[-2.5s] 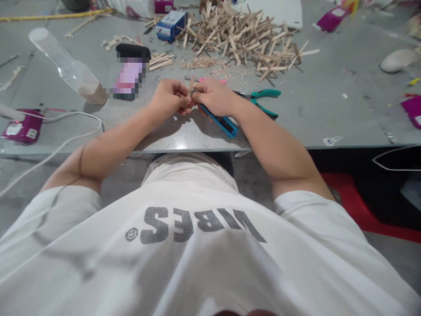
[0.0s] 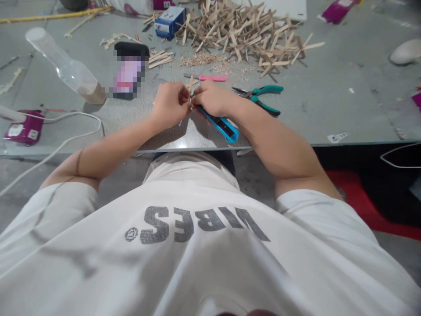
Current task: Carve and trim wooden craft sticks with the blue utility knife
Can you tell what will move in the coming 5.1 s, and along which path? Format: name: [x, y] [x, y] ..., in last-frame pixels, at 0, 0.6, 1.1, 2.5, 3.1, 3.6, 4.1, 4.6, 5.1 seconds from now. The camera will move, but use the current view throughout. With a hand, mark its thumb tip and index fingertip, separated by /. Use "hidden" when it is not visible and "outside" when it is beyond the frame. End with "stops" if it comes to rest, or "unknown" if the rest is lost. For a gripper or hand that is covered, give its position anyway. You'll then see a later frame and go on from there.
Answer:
blue utility knife: [217, 121] [220, 115] [221, 113] [216, 117] [218, 118] [216, 117] stops
wooden craft stick: [190, 90] [190, 81] stops
left hand: [190, 110]/[186, 104] [196, 101]/[189, 95] [197, 100]/[187, 95] [195, 101]/[188, 94] [193, 104]/[187, 96] [195, 100]/[186, 94] [192, 101]/[184, 94] [196, 99]/[186, 91] [200, 95]/[189, 96]
right hand: [194, 108]/[196, 110] [193, 101]/[196, 104] [190, 99]/[193, 107] [196, 100]/[195, 105] [192, 103]/[197, 108] [188, 101]/[195, 106] [188, 100]/[195, 106] [189, 99]/[196, 104] [186, 96]/[197, 104]

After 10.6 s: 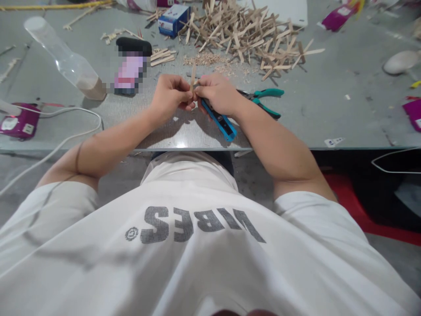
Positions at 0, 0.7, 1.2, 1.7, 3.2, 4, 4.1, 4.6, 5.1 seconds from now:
left hand: [197, 96]/[187, 94] [193, 101]/[187, 98] [195, 100]/[188, 98] [195, 99]/[190, 98] [201, 95]/[190, 95] [199, 97]/[190, 97] [198, 96]/[190, 97] [199, 94]/[191, 94] [204, 89]/[190, 90]
right hand: [187, 95]/[198, 102] [188, 98]/[199, 104] [193, 98]/[199, 106] [195, 98]/[199, 103] [191, 97]/[200, 104] [193, 99]/[197, 102] [192, 98]/[196, 102] stops

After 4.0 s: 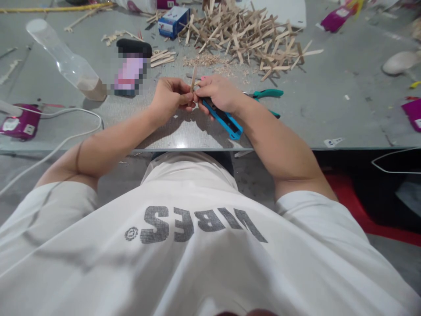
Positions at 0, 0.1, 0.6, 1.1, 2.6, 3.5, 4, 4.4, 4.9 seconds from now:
blue utility knife: [219, 116] [220, 115] [220, 111] [216, 114] [217, 111] [224, 99] [212, 116] [211, 121] [209, 117]
wooden craft stick: [193, 83] [193, 82] [193, 78] [193, 75] [191, 73] [191, 89] [182, 127] [182, 124] [179, 124]
left hand: [199, 97]/[190, 97] [198, 96]/[190, 97] [198, 94]/[191, 95] [204, 89]/[190, 91] [200, 84]/[184, 85] [182, 97]/[184, 103] [169, 126]/[171, 130] stops
right hand: [193, 99]/[196, 103] [192, 98]/[196, 102] [191, 94]/[198, 100] [191, 95]/[197, 100] [191, 88]/[199, 94] [199, 84]/[203, 89] [186, 121]/[188, 118] [184, 127]/[189, 125] [180, 128]/[188, 124]

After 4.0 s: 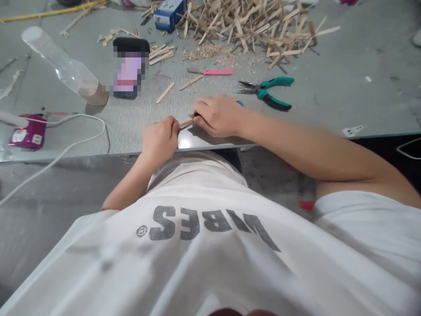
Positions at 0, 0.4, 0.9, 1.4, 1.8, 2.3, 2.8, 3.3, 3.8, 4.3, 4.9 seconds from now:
right hand: [189, 120]/[191, 116] [187, 126]/[192, 122] [184, 127]/[191, 122] [184, 126]/[190, 121] [182, 126]/[189, 120] [182, 126]/[187, 121] [184, 124]/[189, 120] [184, 125]/[191, 120] stops

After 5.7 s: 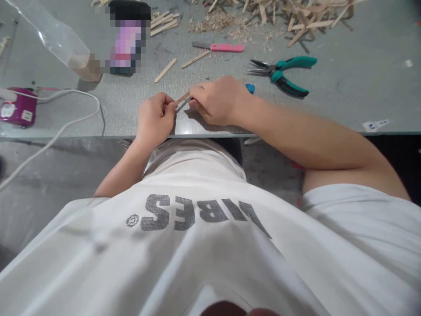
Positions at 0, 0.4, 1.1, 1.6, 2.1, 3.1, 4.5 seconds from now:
wooden craft stick: [182, 99] [182, 98] [182, 92] [181, 93] [180, 95] [178, 95] [175, 89]
left hand: [173, 103]/[173, 111] [174, 105]/[177, 111] [183, 102]/[176, 117] [179, 102]/[177, 120] [179, 104]/[173, 123] [180, 104]/[173, 119] [176, 98]/[169, 121]
right hand: [188, 103]/[192, 99] [187, 105]/[188, 100] [184, 107]/[188, 100] [182, 104]/[186, 103] [181, 105]/[186, 105] [180, 106]/[186, 110] [178, 106]/[181, 102]

